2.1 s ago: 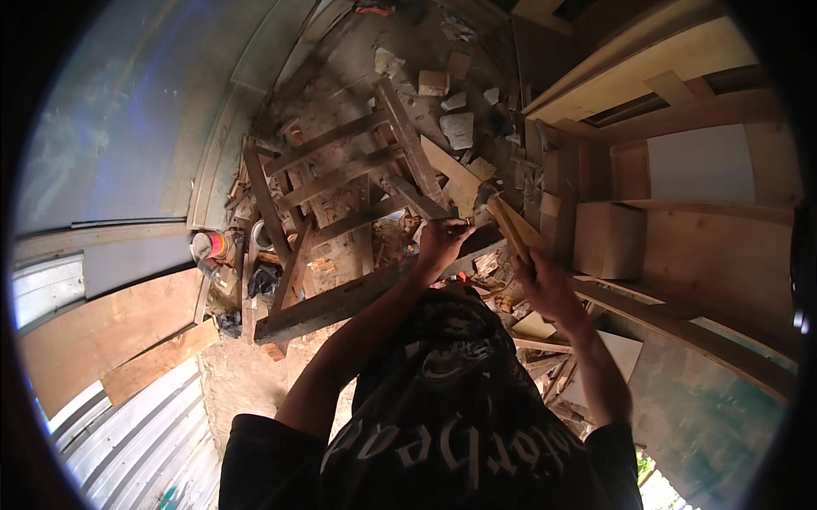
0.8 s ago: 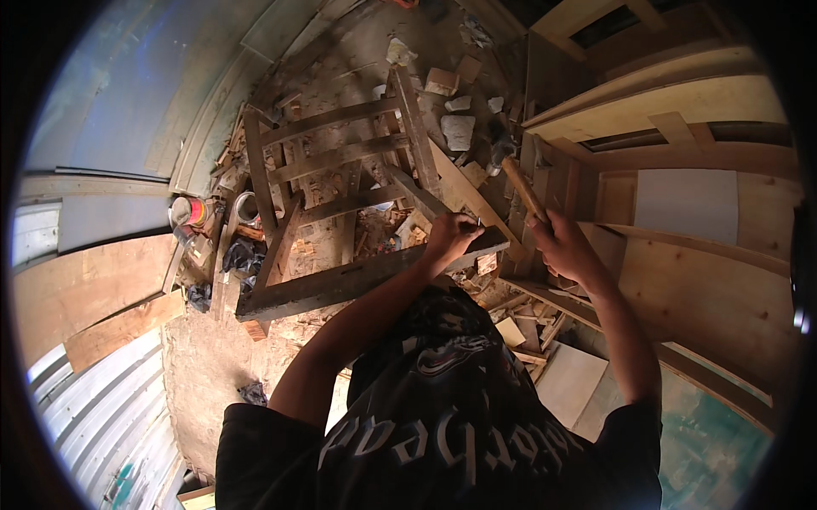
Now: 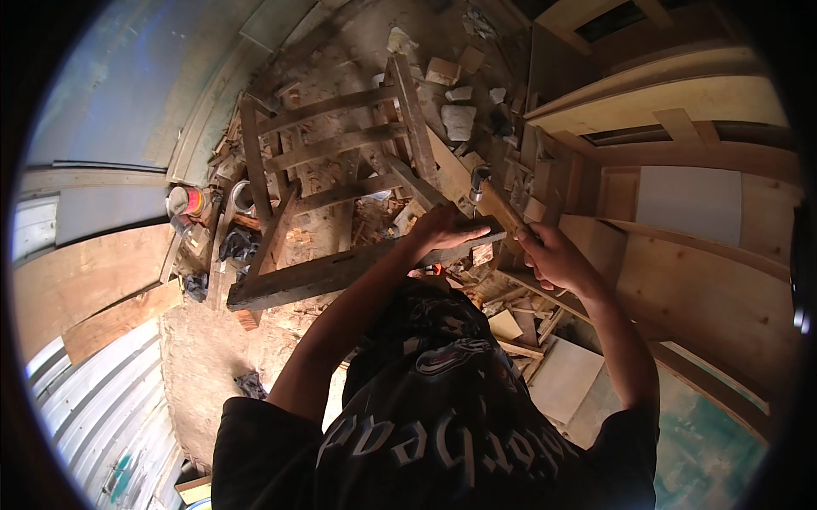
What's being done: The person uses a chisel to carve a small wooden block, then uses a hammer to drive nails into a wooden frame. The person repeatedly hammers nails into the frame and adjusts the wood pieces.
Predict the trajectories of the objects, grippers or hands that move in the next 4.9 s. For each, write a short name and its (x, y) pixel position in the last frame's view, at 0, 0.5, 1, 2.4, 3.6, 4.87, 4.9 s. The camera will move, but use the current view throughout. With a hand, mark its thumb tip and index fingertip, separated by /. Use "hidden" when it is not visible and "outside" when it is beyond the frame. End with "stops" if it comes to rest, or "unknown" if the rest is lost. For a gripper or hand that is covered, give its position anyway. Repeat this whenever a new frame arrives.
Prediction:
claw hammer with wooden handle: (500, 209) (506, 208) (510, 157) (495, 213) (513, 191) (511, 223) (517, 206)
left hand: (483, 234)/(456, 225) (462, 267)/(441, 234) (459, 266)/(444, 235) (456, 274)/(445, 236) (450, 238)/(439, 246) (441, 240)/(440, 242) (441, 239)/(439, 242)
right hand: (520, 234)/(521, 244) (532, 237)/(527, 248) (541, 201)/(534, 215) (524, 235)/(530, 242) (526, 226)/(525, 228) (533, 250)/(535, 269) (541, 242)/(538, 260)

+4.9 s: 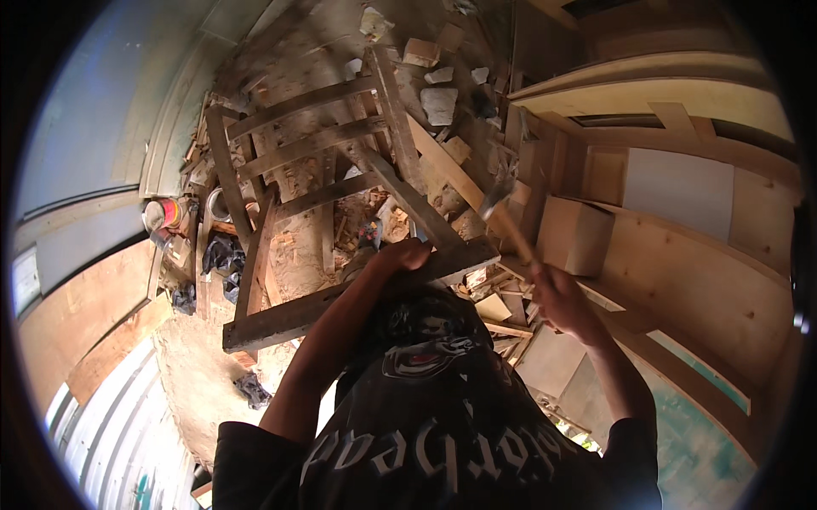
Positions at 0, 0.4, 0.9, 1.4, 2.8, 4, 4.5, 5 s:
claw hammer with wooden handle: (511, 227) (518, 246) (595, 177) (492, 253) (530, 216) (668, 199) (493, 264) (495, 261)
right hand: (535, 267)/(531, 283) (536, 283)/(537, 290) (557, 268)/(539, 285) (516, 285)/(518, 304) (542, 287)/(538, 309) (583, 278)/(558, 299) (521, 292)/(521, 315) (519, 298)/(521, 324)

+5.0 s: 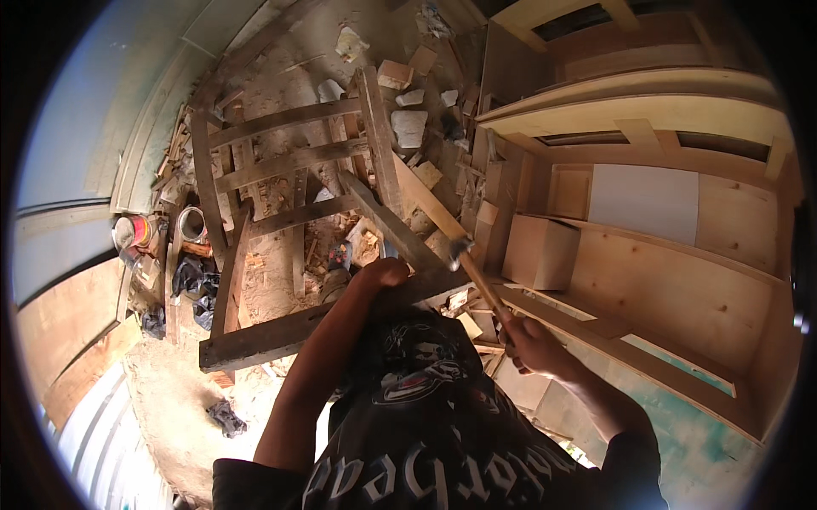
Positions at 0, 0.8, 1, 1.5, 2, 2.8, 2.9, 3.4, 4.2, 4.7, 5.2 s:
claw hammer with wooden handle: (477, 279) (507, 256) (523, 247) (476, 287) (519, 230) (516, 281) (504, 296) (489, 319) (323, 321) (189, 293) (189, 314)
dark wooden frame with crossbars: (305, 215) (302, 219) (302, 221) (304, 220) (309, 218) (327, 234) (330, 236) (322, 267) (278, 273) (250, 287) (244, 284)
left hand: (404, 280)/(404, 281) (412, 271)/(407, 275) (415, 269)/(406, 277) (409, 280)/(407, 278) (402, 276)/(399, 279) (410, 310)/(394, 273) (401, 303)/(393, 271) (372, 316)/(362, 289) (228, 358)/(213, 348) (237, 356)/(230, 332) (252, 361)/(241, 338)
right hand: (503, 313)/(507, 338) (522, 305)/(519, 336) (525, 303)/(523, 324) (498, 305)/(504, 329) (547, 285)/(543, 319) (510, 309)/(492, 326) (498, 314)/(484, 330) (467, 347)/(463, 365) (369, 353)/(357, 355) (233, 314)/(251, 333) (235, 346)/(253, 363)

